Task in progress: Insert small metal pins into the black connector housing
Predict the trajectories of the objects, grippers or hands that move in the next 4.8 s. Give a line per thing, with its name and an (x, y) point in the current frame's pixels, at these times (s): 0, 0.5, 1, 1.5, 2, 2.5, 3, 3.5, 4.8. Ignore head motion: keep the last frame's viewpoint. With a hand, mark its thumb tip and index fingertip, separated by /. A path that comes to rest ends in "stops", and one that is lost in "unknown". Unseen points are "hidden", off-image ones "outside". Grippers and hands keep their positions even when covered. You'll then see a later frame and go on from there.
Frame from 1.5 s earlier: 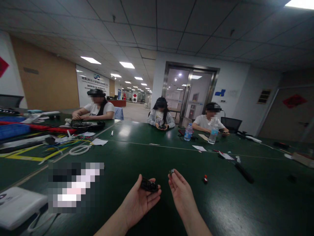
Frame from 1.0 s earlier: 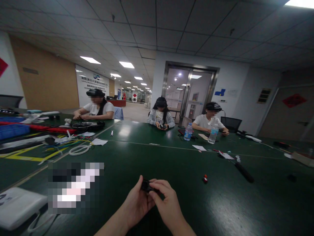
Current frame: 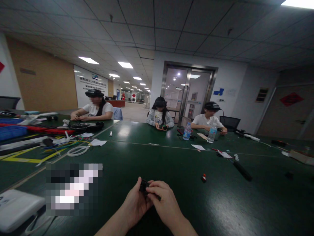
small metal pin piece: hidden (146, 186) (146, 187) (147, 187) (147, 187) (148, 188) (151, 184) (150, 185) (154, 183)
right hand: (151, 194)/(144, 189) (151, 196)/(145, 186) (150, 195)/(146, 191) (150, 192)/(147, 188) (150, 196)/(144, 188) (155, 198)/(151, 179) (156, 190)/(154, 180) (155, 194)/(152, 181) (157, 188)/(154, 179)

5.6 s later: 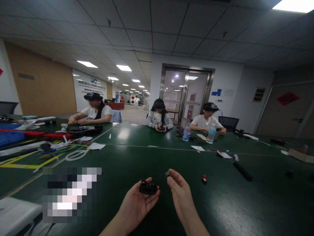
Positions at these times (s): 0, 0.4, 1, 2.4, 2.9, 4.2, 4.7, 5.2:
small metal pin piece: (168, 174) (172, 172) (173, 175) (174, 176) (170, 175) (149, 191) stops
right hand: (169, 177)/(170, 170) (175, 175)/(174, 170) (175, 174)/(174, 171) (174, 175)/(174, 175) (172, 174)/(171, 175) (153, 198)/(147, 189) (153, 197)/(147, 189) (153, 200)/(146, 190)

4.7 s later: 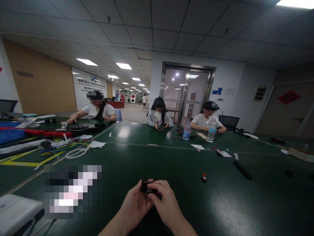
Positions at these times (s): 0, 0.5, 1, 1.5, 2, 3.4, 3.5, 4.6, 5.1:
black connector housing: (147, 188) (147, 188) (149, 187) (154, 181) (154, 180) (154, 184) stops
small metal pin piece: (148, 189) (148, 188) (148, 187) (154, 181) (154, 180) (155, 183) (155, 184) (166, 175) (163, 178)
left hand: (144, 181)/(152, 181) (144, 180)/(152, 181) (144, 179)/(153, 180) (147, 179)/(151, 175) (148, 183)/(150, 172) (150, 184)/(151, 177) (150, 185)/(151, 177) (149, 183)/(150, 175) (149, 184)/(150, 175)
right hand: (153, 195)/(147, 187) (153, 198)/(147, 188) (155, 198)/(154, 177) (158, 189)/(158, 174) (157, 187)/(157, 176) (158, 191)/(154, 181) (158, 191)/(154, 182) (166, 178)/(166, 173) (163, 181)/(165, 174)

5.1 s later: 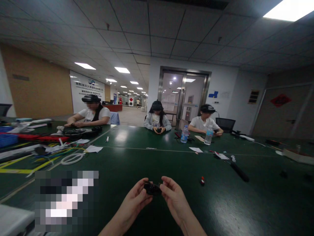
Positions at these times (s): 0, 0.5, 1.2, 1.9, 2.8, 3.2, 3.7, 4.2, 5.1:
black connector housing: (153, 189) (153, 188) (152, 187) (152, 186) (152, 187) (151, 188) (150, 189) (147, 195) (145, 197)
small metal pin piece: (161, 183) (162, 181) (175, 173) (174, 174) (170, 175) (153, 190) hidden hidden hidden
left hand: (147, 189)/(148, 179) (147, 189)/(148, 179) (147, 188)/(147, 178) (147, 188)/(147, 179) (149, 189)/(148, 179) (149, 190)/(148, 181) (149, 189)/(148, 181) (148, 196)/(146, 190) (142, 202)/(145, 191)
right hand: (161, 185)/(163, 178) (164, 182)/(163, 177) (177, 173)/(176, 172) (176, 174)/(174, 173) (172, 175)/(171, 172) (156, 195)/(151, 188) (156, 193)/(150, 187) (153, 199)/(147, 195) (151, 204)/(146, 200)

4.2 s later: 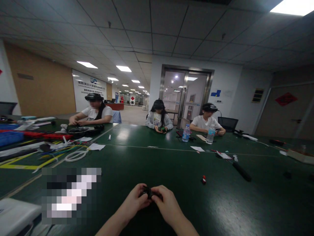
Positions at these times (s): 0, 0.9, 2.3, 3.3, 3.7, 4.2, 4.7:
left hand: (150, 194)/(148, 187) (143, 199)/(146, 188) stops
right hand: (154, 197)/(149, 192) (153, 202)/(148, 198) (154, 198)/(150, 194) (156, 204)/(153, 187) (157, 205)/(153, 188) (154, 204)/(151, 195) (155, 200)/(152, 195)

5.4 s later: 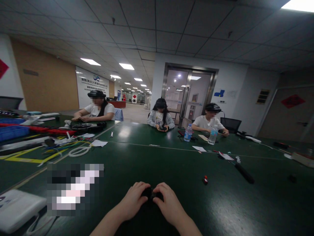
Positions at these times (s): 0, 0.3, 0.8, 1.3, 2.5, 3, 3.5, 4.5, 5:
small metal pin piece: (153, 195) (153, 195) (153, 195) (154, 196) (153, 197) (153, 196) (153, 195) (162, 178) (167, 174)
right hand: (156, 200)/(152, 195) (156, 200)/(152, 195) (156, 200)/(152, 195) (157, 204)/(152, 194) (155, 203)/(151, 197) (156, 201)/(150, 197) (157, 201)/(151, 195) (163, 180)/(161, 174) (169, 176)/(168, 170)

